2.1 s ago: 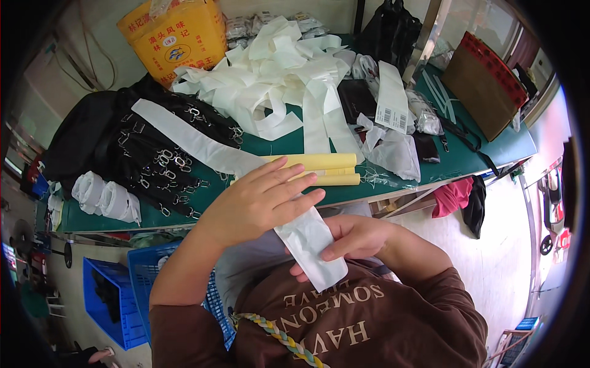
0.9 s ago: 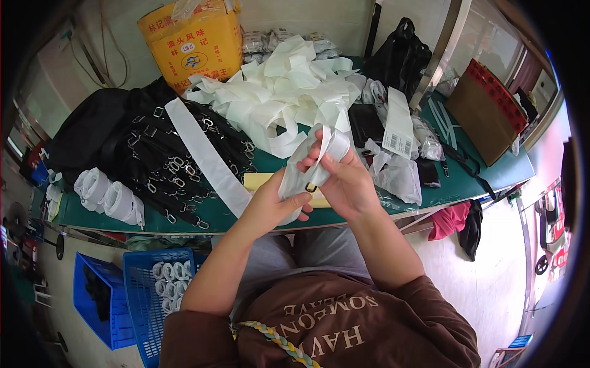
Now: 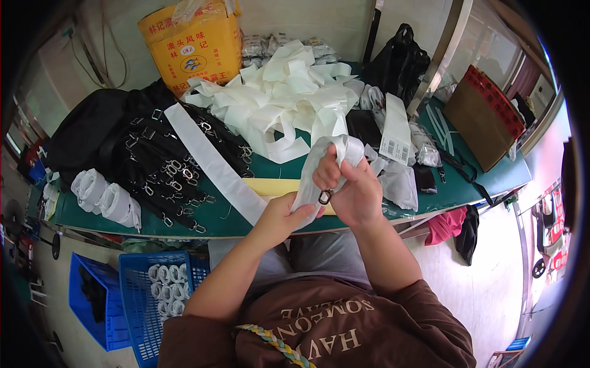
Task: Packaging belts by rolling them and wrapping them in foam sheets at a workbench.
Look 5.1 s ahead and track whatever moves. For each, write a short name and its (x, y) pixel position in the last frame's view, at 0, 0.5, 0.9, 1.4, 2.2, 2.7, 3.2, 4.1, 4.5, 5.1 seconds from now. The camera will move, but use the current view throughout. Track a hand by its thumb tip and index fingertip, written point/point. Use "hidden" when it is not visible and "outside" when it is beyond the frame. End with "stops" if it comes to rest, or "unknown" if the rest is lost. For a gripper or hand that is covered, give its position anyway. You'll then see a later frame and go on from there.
strap in white foam sleeve: (309, 184) (301, 185) (299, 190) (288, 193) (301, 205) (302, 215) (270, 231) (406, 184) (420, 171) (364, 166)
left hand: (312, 206)/(316, 201) (300, 209)/(306, 204) (303, 213)/(311, 207) (299, 216)/(308, 211) (298, 251)/(315, 246) (285, 248)/(309, 261) (86, 214)/(224, 159) (228, 260)/(249, 235) (263, 267)/(272, 261) (295, 282)/(315, 276)
right hand: (349, 161)/(331, 145) (350, 145)/(322, 124) (328, 166)/(319, 137) (293, 214)/(276, 210) (308, 226)/(293, 213) (320, 241)/(304, 212) (299, 272)/(312, 260) (496, 175)/(482, 213) (507, 150)/(497, 195) (420, 111)/(402, 112)

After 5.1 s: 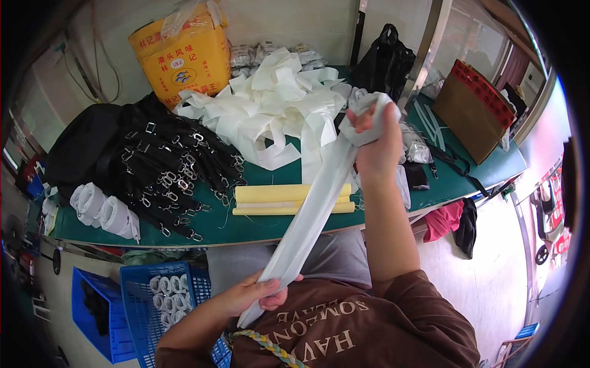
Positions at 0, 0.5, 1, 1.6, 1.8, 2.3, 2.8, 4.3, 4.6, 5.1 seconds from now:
strap in white foam sleeve: (336, 166) (267, 188) (253, 241) (251, 220) (259, 219) (271, 218) (272, 207) (275, 229) (278, 244) (238, 194)
yellow backing sheet: (291, 200) (291, 200) (291, 200) (291, 200) (291, 200) (291, 200) (291, 200) (291, 200) (291, 200) (278, 185)
left hand: (277, 281)/(299, 276) (177, 270)/(230, 252) (227, 264)/(258, 208) (244, 189)/(252, 180) (258, 191)/(262, 177) (272, 197)/(267, 183) (269, 193)/(268, 177) (272, 226)/(286, 213) (271, 238)/(291, 239) (251, 214)/(253, 198)
right hand: (392, 106)/(374, 109) (281, 220)/(273, 178) (247, 268)/(241, 250) (276, 191)/(263, 181) (271, 201)/(266, 179) (281, 195)/(270, 174) (279, 188)/(273, 170) (284, 231)/(264, 212) (284, 241)/(272, 236) (321, 181)/(319, 179)

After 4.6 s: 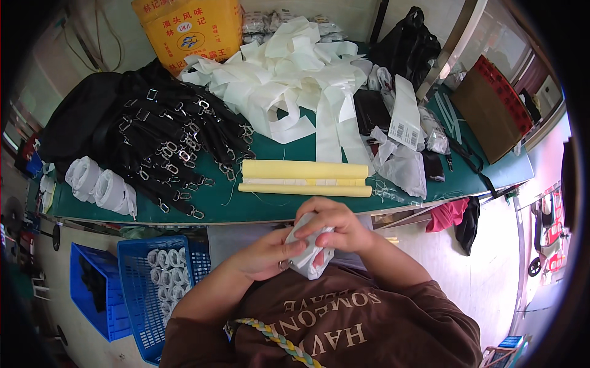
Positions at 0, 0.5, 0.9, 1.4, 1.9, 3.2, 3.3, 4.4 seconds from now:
strap in white foam sleeve: (310, 247) (258, 180) (301, 148) (295, 147) (290, 151) (296, 154) (296, 154) (319, 200)
yellow backing sheet: (305, 178) (309, 171) (300, 170) (296, 167) (292, 171) (295, 173) stops
narrow white paper strip: hidden hidden hidden hidden (369, 131) (384, 155) (382, 156) (310, 206)
left hand: (302, 240)/(322, 238) (275, 206)/(277, 185) (310, 160)/(311, 149) (304, 159)/(305, 148) (297, 161)/(299, 149) (303, 163)/(303, 152) (303, 163)/(303, 152) (319, 189)/(317, 186)
right hand: (320, 246)/(302, 236) (353, 167)/(350, 164) (331, 181)/(335, 169) (326, 161)/(332, 160) (324, 168)/(327, 161) (379, 145)/(373, 147) (383, 144)/(377, 145) (348, 240)/(346, 225)

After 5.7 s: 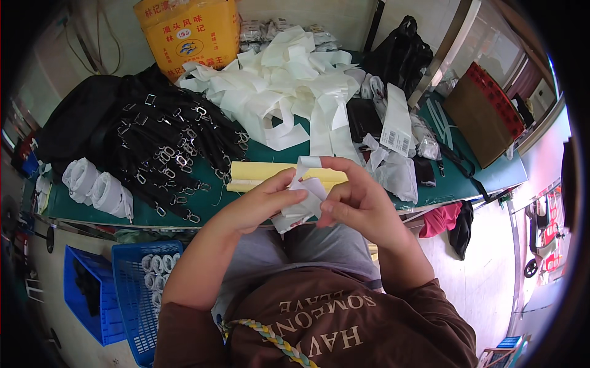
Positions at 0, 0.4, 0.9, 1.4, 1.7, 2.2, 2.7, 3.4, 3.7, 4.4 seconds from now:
strap in white foam sleeve: (297, 207) (310, 230) (305, 228) (304, 225) (304, 220) (304, 221) (314, 204) (307, 209) (316, 191) (298, 170)
narrow white paper strip: (308, 173) (314, 199) (292, 186) (291, 173) (304, 174) (311, 198) (312, 198) (320, 179) (323, 173) (318, 166)
left hand: (305, 191)/(312, 175) (310, 214)/(320, 198) (305, 206)/(316, 197) (305, 193)/(320, 191) (314, 195)/(317, 173) (323, 197)/(311, 165) (325, 210)/(311, 167) (326, 178)/(314, 176) (311, 182)/(302, 175) (300, 185)/(299, 176)
right hand: (328, 205)/(320, 169) (341, 173)/(335, 149) (315, 224)/(308, 195) (316, 223)/(305, 187) (320, 225)/(311, 184) (327, 218)/(318, 188) (326, 215)/(320, 187) (322, 203)/(316, 186) (320, 187)/(317, 178) (312, 178)/(313, 170)

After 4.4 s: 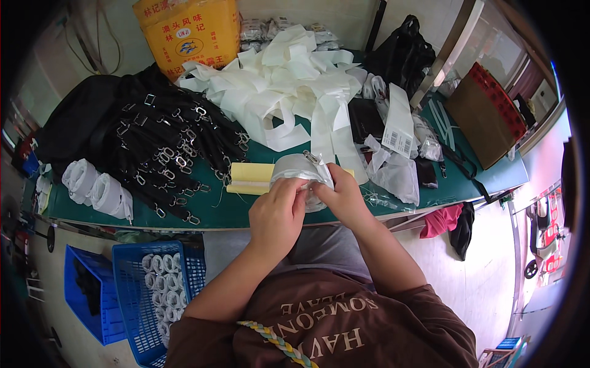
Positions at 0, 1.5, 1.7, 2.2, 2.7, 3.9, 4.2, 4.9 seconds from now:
strap in white foam sleeve: (301, 177) (292, 215) (294, 213) (302, 194) (304, 183) (295, 179) (292, 178) (320, 177)
narrow white paper strip: (323, 172) (321, 190) (323, 188) (332, 173) (332, 167) (313, 168) (307, 175) (322, 172)
left hand: (303, 192)/(303, 183) (296, 203)/(302, 194) (292, 193)/(301, 190) (283, 197)/(298, 182) (266, 188)/(267, 177) (305, 200)/(297, 194) (300, 200)/(291, 193) (304, 199)/(291, 189)
right hand: (316, 185)/(317, 176) (309, 212)/(298, 197) (311, 210)/(300, 195) (317, 193)/(306, 177) (319, 182)/(311, 167) (318, 178)/(306, 165) (315, 183)/(306, 163) (318, 203)/(329, 152)

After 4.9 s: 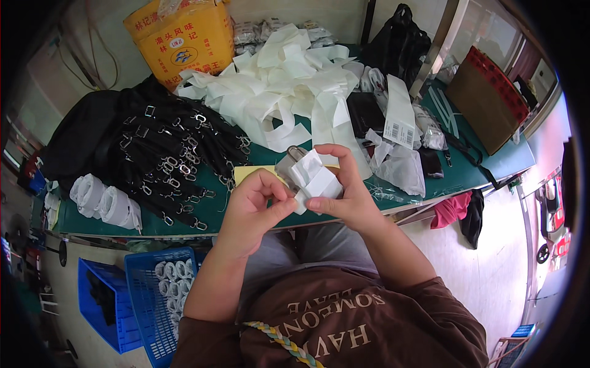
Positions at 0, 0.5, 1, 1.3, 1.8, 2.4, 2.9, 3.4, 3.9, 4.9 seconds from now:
strap in white foam sleeve: (309, 180) (318, 179) (325, 185) (326, 186) (321, 198) (312, 208) (298, 215) (205, 268) (84, 199) (82, 195)
narrow white paper strip: (311, 175) (308, 173) (310, 179) (308, 182) (308, 193) (304, 206) hidden hidden hidden hidden
left hand: (294, 203)/(280, 194) (298, 201)/(302, 186) (299, 207)/(306, 194) (295, 204)/(302, 194) (296, 204)/(306, 195) (300, 211)/(300, 195) (288, 224)/(286, 200) (215, 256)/(217, 230) (84, 205)/(80, 200) (129, 133)/(130, 136)
right hand: (308, 206)/(318, 153) (312, 209)/(316, 173) (316, 219)/(313, 178) (317, 220)/(312, 180) (313, 228)/(301, 174) (309, 234)/(296, 175) (303, 237)/(280, 165) (226, 255)/(206, 222) (205, 295)/(206, 297) (286, 196)/(273, 206)

